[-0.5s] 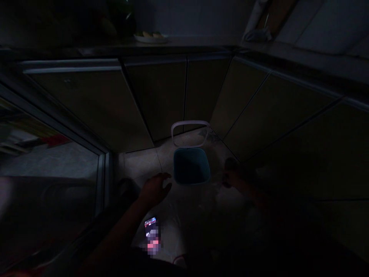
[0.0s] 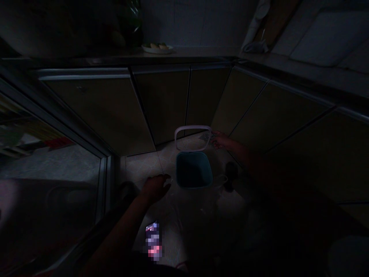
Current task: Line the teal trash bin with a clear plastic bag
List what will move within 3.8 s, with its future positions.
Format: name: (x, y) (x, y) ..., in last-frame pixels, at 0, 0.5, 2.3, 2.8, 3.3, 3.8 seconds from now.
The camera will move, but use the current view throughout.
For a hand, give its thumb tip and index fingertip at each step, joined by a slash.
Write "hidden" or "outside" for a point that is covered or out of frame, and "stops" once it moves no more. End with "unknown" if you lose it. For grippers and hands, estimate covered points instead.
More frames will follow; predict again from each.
white hinged bin rim: (193, 138) (195, 159) (197, 166) stops
left hand: (169, 184)/(170, 177) (173, 182)/(176, 178) (161, 119)/(165, 140) (161, 120)/(165, 140) (173, 166)/(171, 169) (169, 183)/(170, 182)
right hand: (212, 140)/(212, 133) (214, 163)/(212, 157) unknown

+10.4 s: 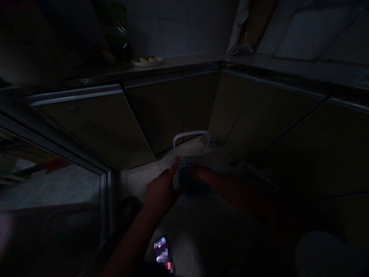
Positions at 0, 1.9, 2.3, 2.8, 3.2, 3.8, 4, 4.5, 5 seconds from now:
clear plastic bag: (191, 172) (196, 177) (197, 176) (196, 176) (196, 178) (196, 176) (197, 176) (197, 178) (197, 179)
left hand: (181, 187)/(177, 157) (175, 173)/(173, 168) (183, 180)/(183, 180) (185, 186)/(184, 187) (184, 184)/(181, 186) (183, 189)/(183, 190) (181, 192)/(182, 192) (179, 197)/(180, 199) (179, 200)/(179, 201)

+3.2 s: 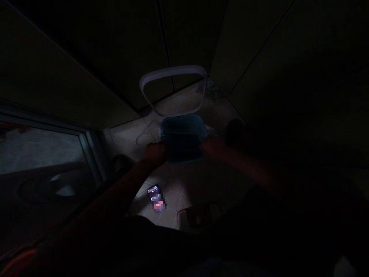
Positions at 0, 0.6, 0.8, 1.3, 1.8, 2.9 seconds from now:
left hand: (167, 150)/(165, 151) (165, 155)/(166, 155) (163, 158)/(166, 157) (162, 163)/(163, 163) (162, 166)/(163, 165) (175, 162)/(175, 164)
right hand: (204, 150)/(203, 150) (204, 149)/(204, 151) (207, 152)/(206, 153) (210, 157)/(211, 158) (212, 158)/(212, 161) (210, 152)/(205, 154)

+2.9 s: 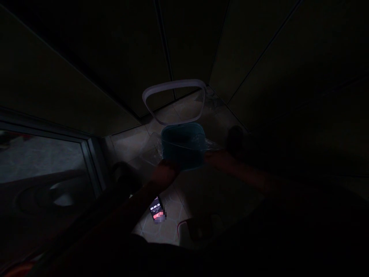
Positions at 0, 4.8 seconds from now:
left hand: (176, 171)/(175, 172) (180, 167)/(181, 167)
right hand: (211, 160)/(206, 162) (218, 164)/(215, 163)

